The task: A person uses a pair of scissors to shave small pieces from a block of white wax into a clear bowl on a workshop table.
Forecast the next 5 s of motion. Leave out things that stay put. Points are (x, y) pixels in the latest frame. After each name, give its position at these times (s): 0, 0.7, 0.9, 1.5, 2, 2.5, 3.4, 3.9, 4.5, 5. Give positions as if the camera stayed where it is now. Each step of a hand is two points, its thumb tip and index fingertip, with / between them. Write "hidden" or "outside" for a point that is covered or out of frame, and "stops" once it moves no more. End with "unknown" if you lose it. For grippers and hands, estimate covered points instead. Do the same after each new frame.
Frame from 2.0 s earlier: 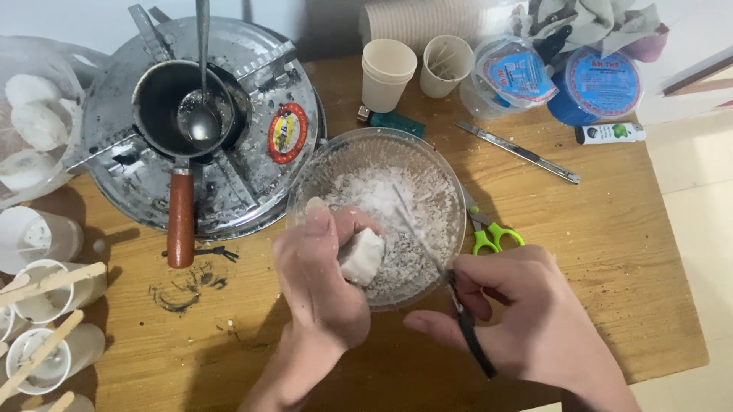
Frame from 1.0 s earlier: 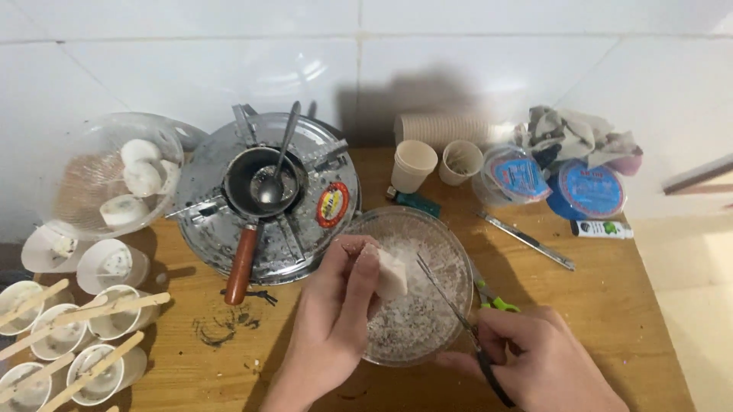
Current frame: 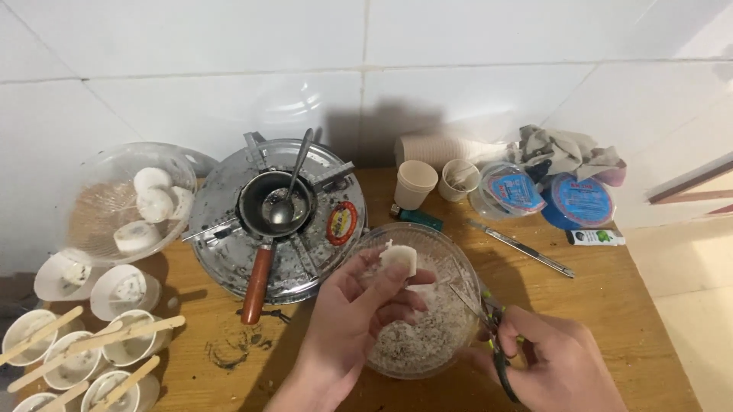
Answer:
black-handled scissors: (487, 322) (485, 330) (485, 330) (490, 329) (467, 314) (464, 315) (485, 350) (463, 337) (478, 350) (485, 349)
white wax block: (399, 261) (406, 277) (403, 279) (412, 288) (427, 316) (428, 319) (414, 296) (419, 302) (435, 330) (437, 334)
left hand: (399, 266)/(402, 252) (394, 274)/(402, 263) (407, 282)/(408, 266) (418, 295)/(417, 282) (431, 321)/(435, 297) (427, 324)/(428, 304) (418, 301)/(417, 288) (426, 317)/(423, 297) (426, 331)/(437, 309) (426, 336)/(440, 318)
right hand: (462, 351)/(527, 362) (459, 353)/(520, 364) (464, 359)/(526, 372) (445, 353)/(477, 363) (437, 335)/(454, 366) (441, 340)/(458, 365) (440, 379)/(505, 382) (433, 369)/(487, 367) (452, 390)/(521, 368) (466, 380)/(533, 367)

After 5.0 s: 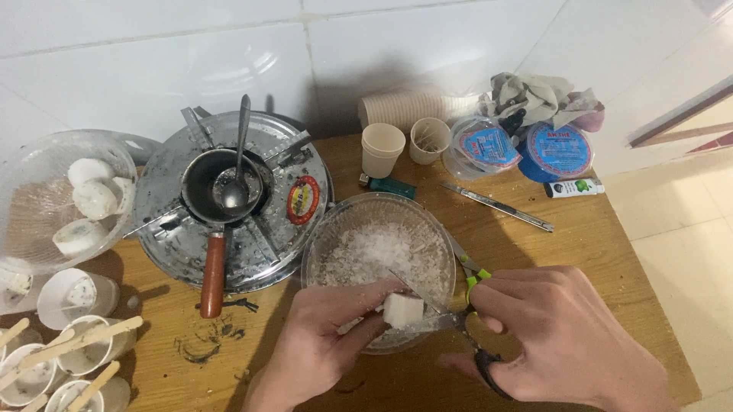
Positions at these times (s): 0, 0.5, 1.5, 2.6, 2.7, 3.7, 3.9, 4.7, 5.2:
black-handled scissors: (456, 319) (458, 322) (453, 315) (457, 317) (453, 315) (457, 292) (461, 304) (434, 304) (439, 304)
white wax block: (403, 310) (398, 309) (395, 303) (393, 302) (393, 300) (384, 300) (389, 309) (397, 307) (393, 301)
left hand: (391, 314)/(405, 293) (385, 313)/(403, 297) (379, 308)/(395, 288) (378, 311)/(390, 281) (381, 309)/(392, 285) (370, 300)/(388, 276) (369, 300)/(388, 279) (385, 303)/(396, 286) (373, 298)/(382, 298)
right hand: (439, 352)/(505, 332) (451, 335)/(511, 338) (440, 349)/(513, 334) (442, 362)/(508, 329) (436, 365)/(508, 330) (427, 336)/(505, 305) (433, 323)/(508, 309) (410, 342)/(478, 307) (428, 315)/(497, 310)

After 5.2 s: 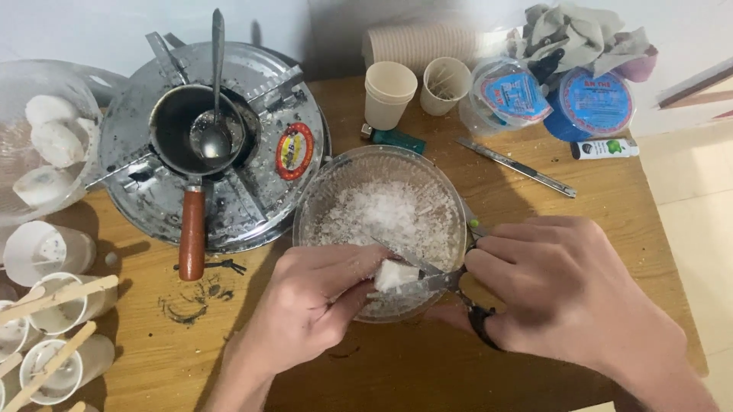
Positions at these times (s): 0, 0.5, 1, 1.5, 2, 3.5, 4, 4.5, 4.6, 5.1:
black-handled scissors: (449, 280) (448, 272) (444, 271) (449, 259) (445, 275) (445, 272) (449, 271) (446, 276) (442, 274) (443, 269)
white wax block: (396, 276) (392, 268) (395, 268) (389, 264) (392, 265) (390, 268) (391, 265) (401, 272) (397, 270) (386, 262)
left hand: (374, 271)/(384, 272) (364, 270)/(396, 251) (373, 272)/(385, 251) (365, 268)/(396, 245) (369, 267)/(387, 244) (364, 269)/(381, 244) (364, 270)/(392, 244) (384, 278)/(393, 251) (371, 269)/(386, 242) (362, 263)/(387, 245)
right hand: (435, 291)/(518, 292) (420, 315)/(507, 288) (426, 286)/(511, 285) (421, 301)/(515, 283) (422, 313)/(509, 294) (427, 300)/(511, 292) (423, 319)/(513, 288) (428, 317)/(508, 291) (419, 312)/(509, 290) (414, 327)/(502, 288)

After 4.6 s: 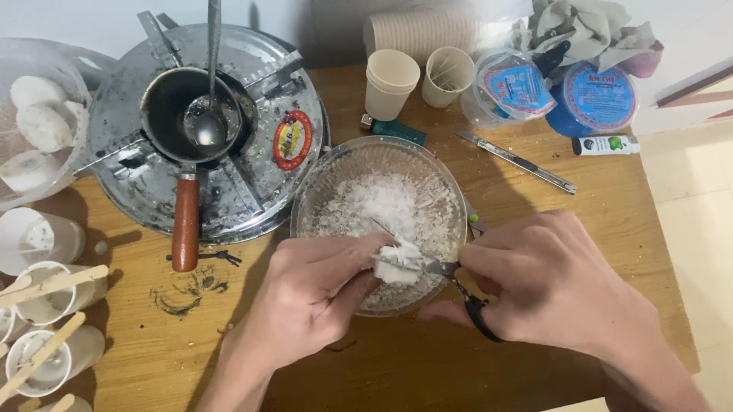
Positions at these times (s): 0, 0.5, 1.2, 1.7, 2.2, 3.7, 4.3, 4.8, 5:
black-handled scissors: (443, 269) (444, 264) (445, 271) (447, 269) (448, 268) (467, 258) (483, 255) (485, 227) (476, 222)
white wax block: (397, 264) (389, 255) (388, 262) (388, 256) (385, 257) (375, 234) (386, 242) (385, 236) (385, 236)
left hand: (371, 263)/(387, 235) (363, 257)/(389, 239) (364, 263)/(379, 236) (364, 259)/(394, 238) (367, 262)/(374, 229) (378, 251)/(383, 213) (380, 255)/(393, 223) (380, 246)/(373, 221) (374, 244)/(366, 237)
right hand: (419, 308)/(511, 287) (413, 323)/(504, 285) (420, 303)/(519, 293) (417, 320)/(515, 287) (422, 305)/(510, 289) (455, 271)/(530, 286) (457, 288)/(530, 277) (496, 263)/(561, 248) (516, 252)/(555, 242)

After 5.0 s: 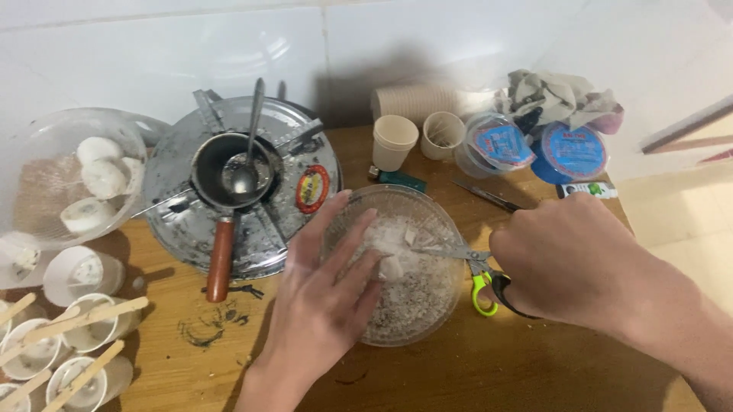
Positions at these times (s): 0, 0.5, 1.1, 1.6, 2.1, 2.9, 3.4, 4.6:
black-handled scissors: (472, 256) (461, 249) (478, 256) (474, 268) (477, 268) (489, 299) (467, 271) (443, 282)
white wax block: (392, 268) (392, 268) (407, 281) (381, 266) (379, 260) (413, 287) (392, 271) (398, 277)
left hand: (383, 273)/(377, 267) (372, 277)/(364, 275) (402, 304)/(393, 265) (372, 256)/(406, 277) (380, 268)/(395, 262) (416, 305)/(405, 279) (392, 288)/(382, 259) (399, 286)/(394, 274)
right hand: (508, 283)/(542, 274) (486, 267)/(514, 255) (480, 301)/(543, 268) (464, 303)/(523, 276) (471, 302)/(522, 279) (496, 353)/(534, 302) (454, 313)/(506, 286) (434, 291)/(486, 288)

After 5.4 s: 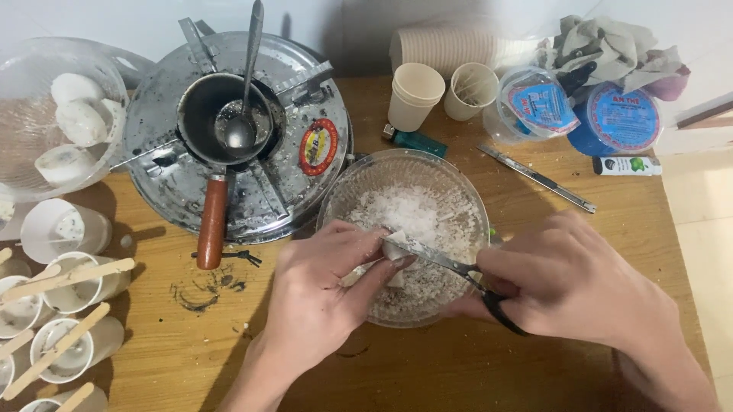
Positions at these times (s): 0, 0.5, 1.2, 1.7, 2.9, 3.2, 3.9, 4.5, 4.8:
black-handled scissors: (464, 269) (461, 266) (460, 264) (457, 268) (470, 281) (469, 277) (468, 292) (461, 291) (461, 285)
white wax block: (396, 246) (395, 244) (399, 247) (391, 241) (397, 263) (412, 275) (422, 293) (408, 279) (402, 281)
left hand: (397, 255)/(392, 267) (397, 251)/(401, 256) (399, 262)/(392, 265) (392, 250)/(389, 267) (412, 286)/(424, 274) (426, 298)/(431, 293) (432, 320)/(435, 319) (417, 313)/(428, 305) (420, 302)/(372, 323)
right hand: (458, 300)/(526, 289) (445, 290)/(528, 284) (446, 298)/(520, 275) (444, 312)/(525, 291) (451, 321)/(535, 293) (444, 307)/(532, 284) (442, 336)/(530, 299) (445, 340)/(523, 300) (446, 318)/(527, 297)

